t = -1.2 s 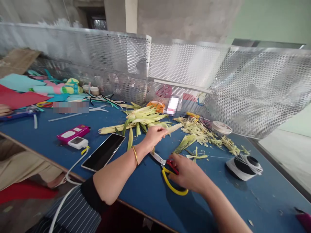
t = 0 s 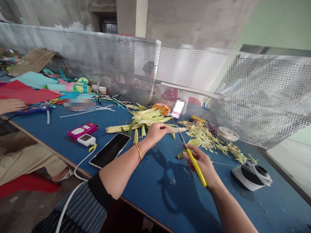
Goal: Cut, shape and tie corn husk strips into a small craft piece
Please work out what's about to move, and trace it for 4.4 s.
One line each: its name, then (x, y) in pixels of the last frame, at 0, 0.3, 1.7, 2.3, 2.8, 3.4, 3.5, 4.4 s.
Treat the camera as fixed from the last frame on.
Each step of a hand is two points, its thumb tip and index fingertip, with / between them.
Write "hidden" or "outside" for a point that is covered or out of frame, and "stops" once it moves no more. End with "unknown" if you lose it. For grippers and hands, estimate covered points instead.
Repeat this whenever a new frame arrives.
scissors with red and yellow handles: (189, 152) (189, 153) (183, 158) (188, 154) (187, 155) (171, 172) (168, 172) (170, 175)
pale corn husk strip: (174, 130) (174, 130) (157, 120) (170, 130) (171, 132) (158, 122) (158, 122) (156, 122)
left hand: (170, 129)/(170, 132) (171, 130)/(170, 134) (161, 120)/(157, 124) (175, 130)/(173, 129) (175, 132)/(173, 134) (160, 119)/(160, 123) (159, 119)/(159, 122) (162, 122)/(162, 124)
right hand: (181, 154)/(182, 148) (181, 152)/(180, 148) (180, 156)/(174, 152) (185, 148)/(180, 148) (181, 151)/(178, 150) (168, 173)/(173, 168) (169, 174)/(172, 172) (165, 129)/(166, 128)

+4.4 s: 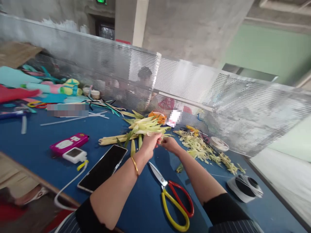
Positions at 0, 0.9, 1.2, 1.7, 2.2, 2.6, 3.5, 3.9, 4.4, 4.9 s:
pale corn husk strip: (155, 134) (181, 157) (183, 159) (181, 160) (190, 161) (191, 167) (181, 155) (182, 154) (187, 156) (191, 161)
left hand: (162, 133)/(162, 136) (187, 159)/(185, 164) (187, 158)/(184, 166) (181, 151)/(181, 157) (191, 156)/(185, 165) (196, 169)/(185, 173) (189, 157)/(186, 162) (189, 161)/(184, 167) (190, 163)/(186, 164) (187, 164)/(188, 164)
right hand: (162, 140)/(163, 138) (187, 166)/(187, 171) (189, 164)/(189, 176) (184, 169)/(183, 177) (193, 165)/(190, 167) (192, 166)/(192, 170) (190, 164)/(189, 168) (191, 171)/(184, 168) (191, 168)/(189, 170) (189, 166)/(191, 170)

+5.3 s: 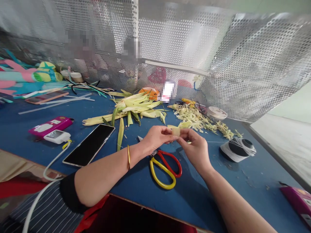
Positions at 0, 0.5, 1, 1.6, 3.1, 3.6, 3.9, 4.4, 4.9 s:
pale corn husk strip: (175, 131) (179, 130) (177, 131) (176, 128) (180, 131) (181, 135) (182, 136) (178, 134) (176, 133)
left hand: (180, 138)/(175, 137) (177, 136)/(176, 134) (179, 136)/(174, 137) (176, 134)/(174, 135) (179, 135)/(178, 139) (181, 141)/(176, 140) (178, 138)/(177, 139) stops
right hand: (177, 136)/(178, 134) (177, 134)/(178, 141) (176, 135)/(177, 141) (178, 136)/(175, 137) (179, 136)/(180, 138) (177, 135)/(182, 133) (180, 136)/(182, 134) (177, 135)/(182, 136) (176, 135)/(180, 135)

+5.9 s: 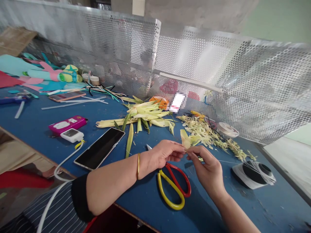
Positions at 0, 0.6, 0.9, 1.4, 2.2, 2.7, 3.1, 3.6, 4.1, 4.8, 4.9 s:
pale corn husk strip: (185, 141) (185, 140) (188, 141) (189, 144) (191, 147) (186, 145) (189, 144) (187, 145) (185, 141) (190, 148) (190, 148)
right hand: (190, 152)/(186, 154) (190, 151)/(186, 152) (191, 149)/(188, 152) (191, 148)/(190, 150) (190, 148)/(195, 152) (189, 151)/(187, 152) (191, 149)/(189, 152) (190, 148)/(194, 151) (192, 149)/(189, 150) (193, 148)/(193, 150) (193, 148)/(195, 148)

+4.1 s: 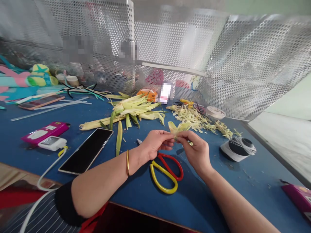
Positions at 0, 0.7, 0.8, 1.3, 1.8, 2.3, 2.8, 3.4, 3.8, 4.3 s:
pale corn husk strip: (173, 130) (177, 137) (178, 136) (178, 135) (173, 130) (172, 129) (177, 132) (173, 130) (172, 130) (177, 131)
right hand: (179, 137)/(177, 139) (180, 136)/(181, 138) (180, 136)/(183, 136) (179, 135)/(184, 132) (177, 137)/(180, 137) (178, 138)/(174, 138) (178, 137)/(178, 139) (178, 137)/(178, 138) (179, 138)/(176, 141) (179, 137)/(181, 139)

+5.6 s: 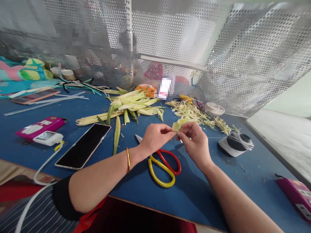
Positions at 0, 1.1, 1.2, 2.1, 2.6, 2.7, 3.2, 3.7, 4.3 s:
right hand: (177, 132)/(182, 130) (177, 132)/(178, 134) (176, 132)/(176, 133) (177, 132)/(181, 128) (177, 133)/(177, 133) (177, 133)/(175, 135) (176, 133)/(177, 135) (177, 132)/(178, 128) (177, 132)/(176, 134)

